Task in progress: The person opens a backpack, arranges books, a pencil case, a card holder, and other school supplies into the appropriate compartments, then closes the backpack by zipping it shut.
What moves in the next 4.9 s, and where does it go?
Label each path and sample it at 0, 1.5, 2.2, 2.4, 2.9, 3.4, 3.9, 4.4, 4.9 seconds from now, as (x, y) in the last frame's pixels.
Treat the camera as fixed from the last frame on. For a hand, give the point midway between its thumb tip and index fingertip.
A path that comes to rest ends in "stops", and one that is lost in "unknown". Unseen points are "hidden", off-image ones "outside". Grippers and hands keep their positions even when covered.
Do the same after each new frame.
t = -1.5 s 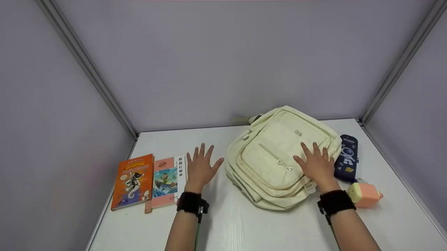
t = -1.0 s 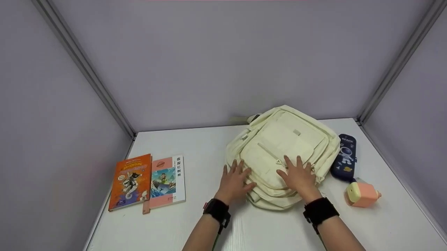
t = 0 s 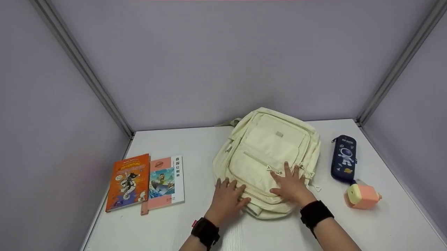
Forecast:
cream backpack: (267, 162) (242, 162) stops
left hand: (246, 192) (241, 182) (238, 179) stops
right hand: (270, 181) (256, 176) (283, 161) (293, 160) (285, 158) (287, 161) (289, 168) (291, 182) (291, 200)

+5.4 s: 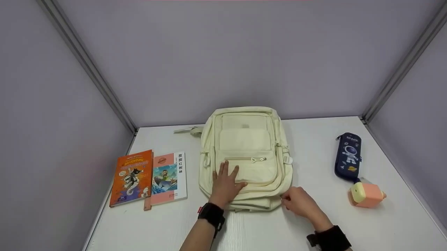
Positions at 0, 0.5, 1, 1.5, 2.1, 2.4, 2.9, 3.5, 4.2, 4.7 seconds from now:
right hand: (283, 204) (273, 205) (277, 201) (276, 200) (275, 192) (272, 196) (272, 188) stops

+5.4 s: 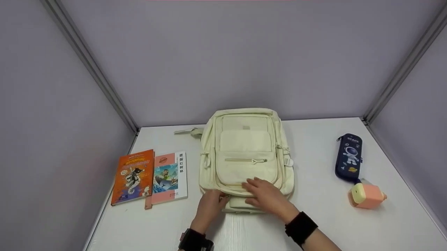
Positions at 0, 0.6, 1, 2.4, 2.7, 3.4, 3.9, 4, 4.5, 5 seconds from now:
left hand: (226, 198) (219, 194) (202, 193) (193, 171) (195, 166) (195, 160) (205, 154) (214, 155) (238, 178) (235, 189)

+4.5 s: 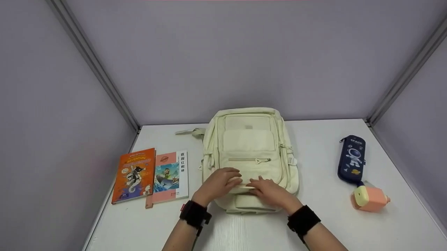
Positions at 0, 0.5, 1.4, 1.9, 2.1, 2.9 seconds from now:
left hand: (240, 179) (237, 189) (226, 159) (228, 149) (229, 147) (191, 156)
right hand: (247, 189) (249, 191) (273, 168) (274, 151) (273, 143) (276, 136)

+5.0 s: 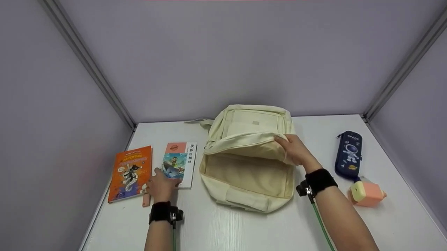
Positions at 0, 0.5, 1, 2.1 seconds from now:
pink and white book with blue picture: (177, 165) (177, 163) (179, 158) (210, 143)
left hand: (168, 176) (167, 175) (162, 161) (177, 143)

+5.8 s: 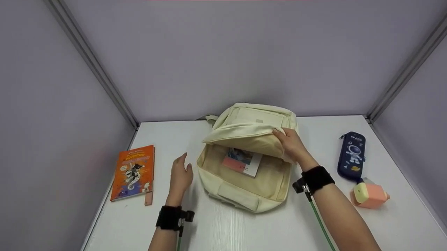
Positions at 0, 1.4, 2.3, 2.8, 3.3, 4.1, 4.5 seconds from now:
orange book with cartoon cat: (133, 172) (142, 168) (173, 166) (174, 167) (174, 167) (178, 160) (184, 155)
left hand: (186, 159) (164, 176) (190, 184) (171, 180) (163, 181) (163, 169) (167, 158)

